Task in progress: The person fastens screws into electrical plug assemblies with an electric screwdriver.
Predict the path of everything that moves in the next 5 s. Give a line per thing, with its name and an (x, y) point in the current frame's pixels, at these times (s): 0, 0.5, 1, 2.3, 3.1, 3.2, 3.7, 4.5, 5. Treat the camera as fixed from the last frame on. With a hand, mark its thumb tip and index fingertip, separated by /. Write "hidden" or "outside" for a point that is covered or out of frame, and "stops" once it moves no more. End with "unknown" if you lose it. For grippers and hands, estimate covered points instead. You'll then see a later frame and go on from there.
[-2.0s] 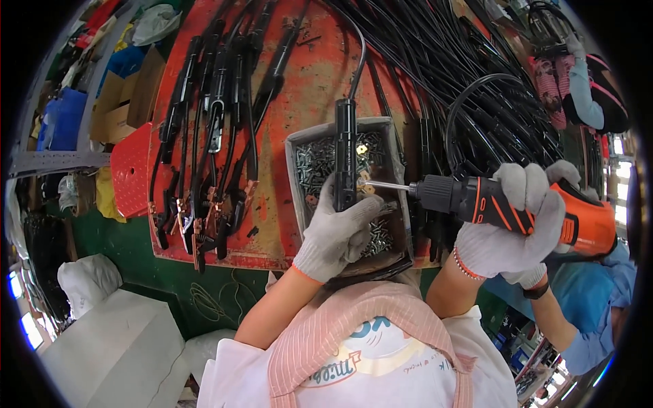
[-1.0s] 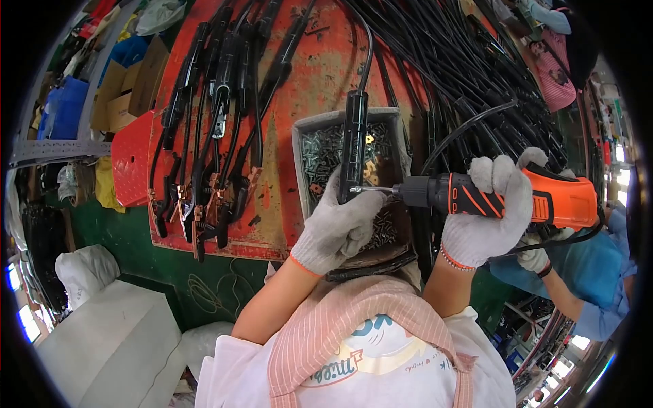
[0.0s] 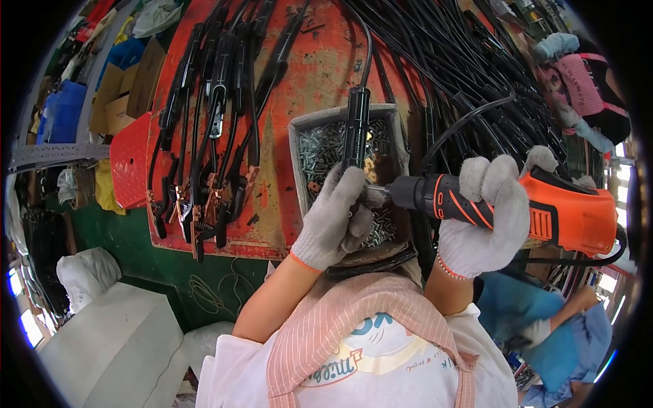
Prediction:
orange and black electric screwdriver: (512, 208) (511, 211) (504, 220) (547, 285) (450, 245) (476, 257) (560, 214) (566, 228) (517, 234)
black electrode holder with cable: (355, 148) (355, 149) (357, 150) (470, 108) (479, 126) (461, 130) (497, 208) (300, 152) (314, 143)
left hand: (356, 170)/(362, 175) (322, 161)/(372, 189) (367, 191)/(358, 173) (472, 130)/(462, 136) (483, 119)/(484, 124) (467, 129)/(467, 129) (506, 239)/(473, 196) (318, 165)/(319, 147) (331, 173)/(331, 161)
right hand: (508, 187)/(533, 141) (528, 192)/(597, 178) (483, 195)/(539, 147) (549, 286)/(566, 257) (444, 283)/(442, 231) (467, 297)/(464, 244) (536, 248)/(550, 156) (507, 229)/(515, 171) (514, 228)/(570, 199)

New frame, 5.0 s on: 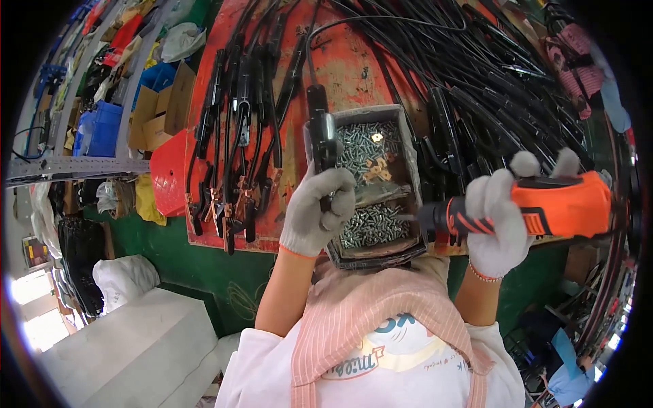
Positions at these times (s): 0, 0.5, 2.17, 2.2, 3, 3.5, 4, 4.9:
orange and black electric screwdriver: (520, 210) (431, 155) (496, 225) (502, 225) (479, 178) (474, 254) (449, 249) (460, 135)
black electrode holder with cable: (322, 145) (378, 166) (337, 150) (338, 148) (339, 151) (338, 152) (343, 152) (317, 147)
left hand: (340, 170)/(340, 160) (346, 204)/(342, 148) (359, 164)/(356, 177) (356, 160)/(355, 174) (299, 165)/(349, 156) (306, 164)/(348, 159) (309, 166)/(353, 170) (329, 191)/(333, 207)
right hand: (512, 200)/(577, 166) (391, 201)/(393, 135) (483, 206)/(542, 183) (493, 207)/(553, 184) (489, 152)/(532, 128) (457, 235)/(538, 229) (417, 236)/(537, 217) (443, 126)/(471, 98)

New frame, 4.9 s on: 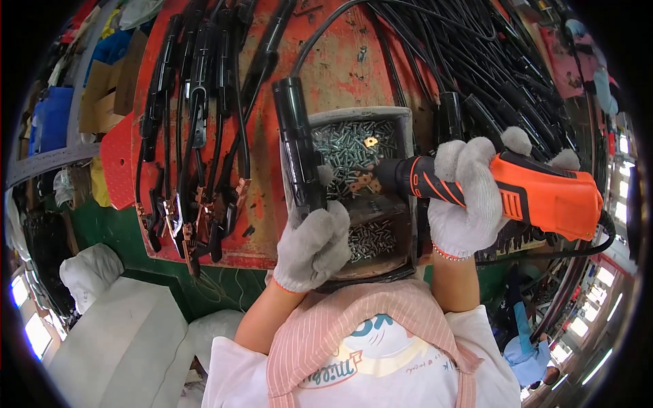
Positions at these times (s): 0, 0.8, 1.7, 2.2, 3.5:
orange and black electric screwdriver: (498, 190) (531, 211) (500, 269) (507, 262) (514, 359)
black electrode holder with cable: (302, 155) (323, 157) (336, 155) (334, 155) (549, 227)
left hand: (317, 218)/(321, 234) (364, 199)/(336, 178) (369, 201)/(328, 172) (366, 198)/(329, 168) (544, 266)/(541, 223)
right hand: (483, 175)/(520, 146) (560, 203)/(597, 186) (460, 253)/(554, 224) (426, 242)/(525, 206) (523, 355)/(533, 363)

